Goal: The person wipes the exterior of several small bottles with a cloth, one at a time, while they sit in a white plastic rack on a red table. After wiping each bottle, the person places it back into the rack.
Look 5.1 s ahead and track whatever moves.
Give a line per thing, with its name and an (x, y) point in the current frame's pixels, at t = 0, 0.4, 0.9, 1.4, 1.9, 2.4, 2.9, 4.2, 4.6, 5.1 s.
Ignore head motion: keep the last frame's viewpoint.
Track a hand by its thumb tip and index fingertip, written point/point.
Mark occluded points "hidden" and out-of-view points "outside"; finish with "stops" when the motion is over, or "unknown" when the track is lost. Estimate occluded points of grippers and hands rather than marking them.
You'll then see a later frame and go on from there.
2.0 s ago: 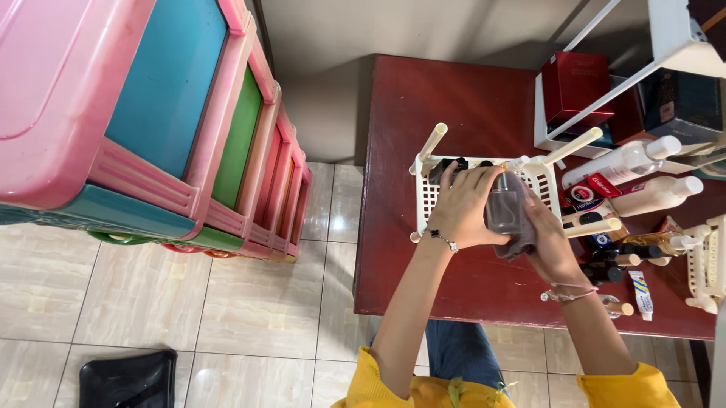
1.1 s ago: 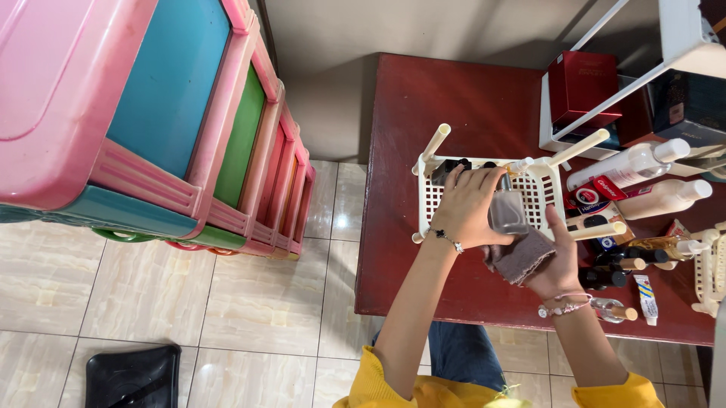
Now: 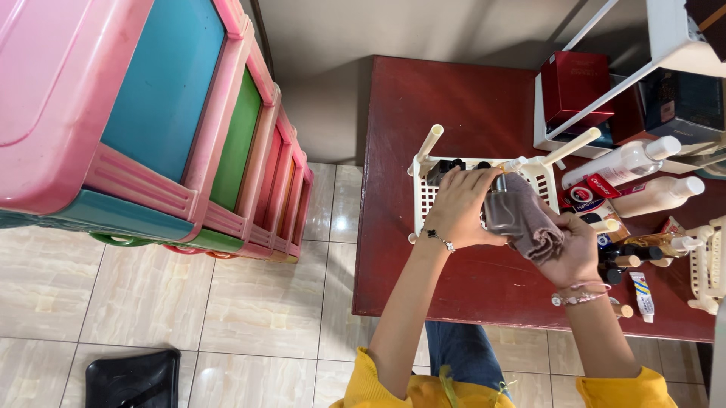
mauve-gray cloth: (531, 224) (508, 216) (514, 224) (520, 223) (518, 226) (516, 219) (531, 212) (541, 183) (538, 191) (533, 194)
left hand: (504, 244)/(497, 169) (502, 247)/(501, 172) (496, 247)/(506, 169) (502, 248)/(506, 171) (502, 244)/(507, 172) (499, 245)/(503, 170) (513, 240)/(509, 163) (513, 230)/(497, 157) (522, 229)/(501, 152) (513, 229)/(507, 157)
right hand: (553, 213)/(528, 194) (514, 215)/(503, 201) (514, 232)/(508, 206) (512, 229)/(507, 209) (510, 219)/(507, 201) (523, 200)/(512, 201) (519, 211)/(516, 187) (535, 209)/(537, 158) (548, 215)/(537, 172) (544, 220)/(533, 181)

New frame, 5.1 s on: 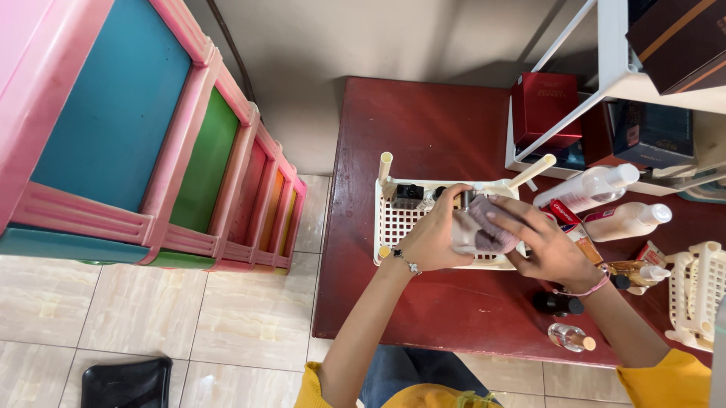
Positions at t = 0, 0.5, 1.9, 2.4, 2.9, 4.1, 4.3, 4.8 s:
clear square glass perfume bottle with silver cap: (468, 228) (472, 231) (454, 232) (453, 234) (455, 233) (460, 235) (457, 231) (454, 234)
mauve-gray cloth: (493, 224) (497, 226) (477, 229) (468, 232) (465, 245) (485, 243) (478, 236) (465, 233)
left hand: (473, 260)/(467, 186) (488, 262)/(475, 184) (461, 265)/(457, 185) (464, 267)/(457, 188) (462, 271)/(459, 193) (469, 272)/(460, 195) (471, 266)/(455, 192) (469, 266)/(454, 195)
right hand: (507, 250)/(490, 213) (491, 264)/(489, 209) (501, 250)/(479, 222) (461, 266)/(460, 219) (454, 276)/(463, 235) (490, 230)/(478, 228) (469, 250)/(487, 215) (455, 247)/(464, 213)

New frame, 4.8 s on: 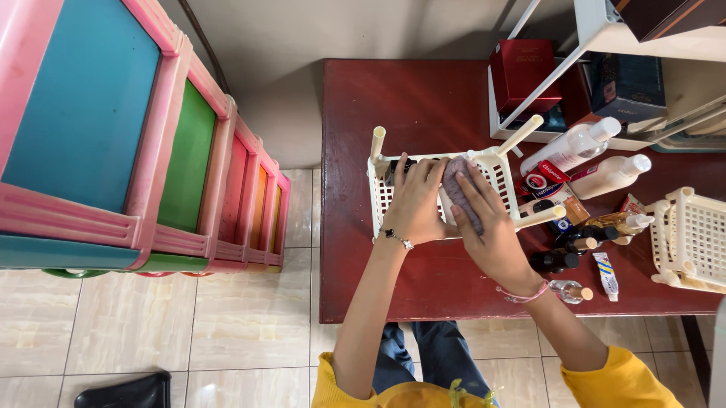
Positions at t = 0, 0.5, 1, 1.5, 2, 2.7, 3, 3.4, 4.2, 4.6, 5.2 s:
mauve-gray cloth: (463, 194) (477, 198) (465, 192) (481, 231) (475, 228) (469, 203) (466, 196) (484, 219) (470, 190) (463, 201) (462, 199)
right hand: (455, 208)/(460, 174) (476, 203)/(479, 177) (462, 206)/(466, 171) (493, 201)/(473, 194) (478, 201)/(464, 192) (455, 232)/(457, 199) (459, 212)/(463, 176) (494, 189)/(468, 192) (462, 207)/(470, 162) (453, 233)/(447, 200) (452, 217)/(459, 176)

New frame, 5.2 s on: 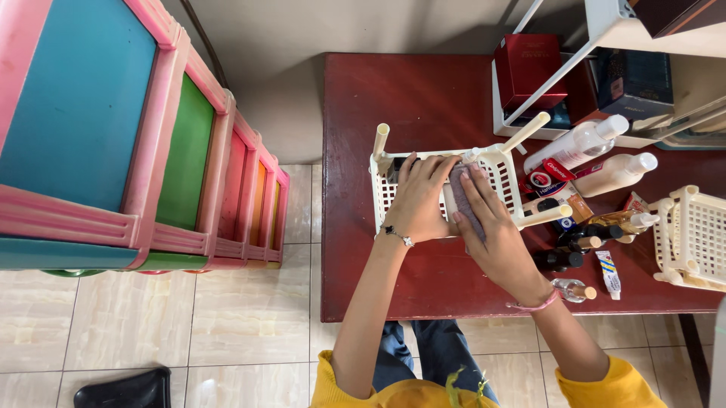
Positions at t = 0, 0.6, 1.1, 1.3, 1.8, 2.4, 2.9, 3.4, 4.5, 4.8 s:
mauve-gray cloth: (467, 198) (472, 193) (473, 196) (474, 195) (478, 223) (480, 227) (474, 224) (463, 195) (475, 203) (475, 213)
left hand: (462, 224)/(456, 156) (460, 228)/(452, 158) (462, 232)/(456, 159) (464, 231)/(456, 159) (464, 236)/(470, 160) (463, 235)/(464, 161) (460, 239)/(458, 160) (459, 221)/(445, 155) (466, 232)/(451, 158) (461, 229)/(450, 157)
right hand: (456, 217)/(464, 175) (451, 215)/(465, 167) (452, 216)/(469, 167) (452, 217)/(469, 167) (462, 211)/(459, 209) (462, 209)/(458, 211) (455, 210)/(458, 205) (450, 209)/(460, 170) (462, 203)/(472, 171) (458, 210)/(467, 181)

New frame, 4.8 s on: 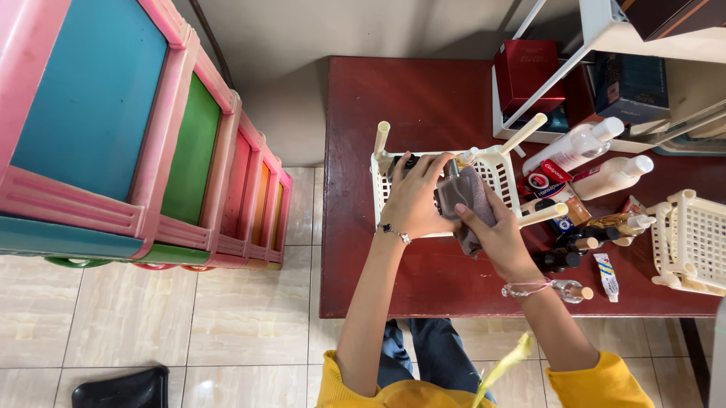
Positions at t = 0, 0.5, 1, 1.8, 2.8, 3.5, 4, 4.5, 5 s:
mauve-gray cloth: (475, 211) (465, 203) (460, 189) (487, 218) (484, 193) (462, 198) (472, 204) (467, 237) (478, 219)
right hand: (458, 207)/(468, 180) (449, 225)/(454, 192) (446, 205)/(442, 181) (497, 177)/(470, 182) (465, 194)/(481, 171) (454, 215)/(448, 187) (466, 187)/(469, 170) (474, 194)/(450, 206) (468, 206)/(473, 205)

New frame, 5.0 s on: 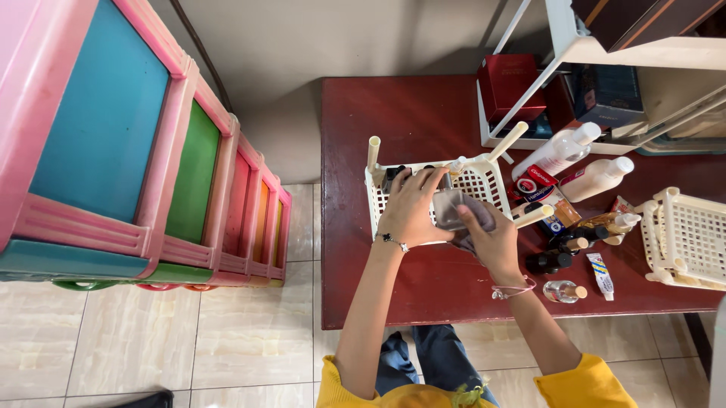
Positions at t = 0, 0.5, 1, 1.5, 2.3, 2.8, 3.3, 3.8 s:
clear square glass perfume bottle with silver cap: (448, 205) (451, 199) (469, 227) (479, 193) (472, 174) (471, 177) (476, 174) (477, 177)
mauve-gray cloth: (474, 223) (473, 253) (486, 268) stops
left hand: (450, 236)/(445, 168) (453, 224)/(452, 161) (464, 248)/(476, 196) (481, 208)/(467, 169) (458, 217)/(460, 206) (448, 222)/(450, 206) (446, 229)/(438, 206) (465, 237)/(462, 220)
right hand: (463, 211)/(468, 209) (474, 268)/(464, 247) (487, 251)/(493, 222) (493, 191)/(497, 171) (480, 177)/(484, 163) (479, 181)/(482, 169) (485, 182)/(492, 157) (536, 168)/(535, 158)

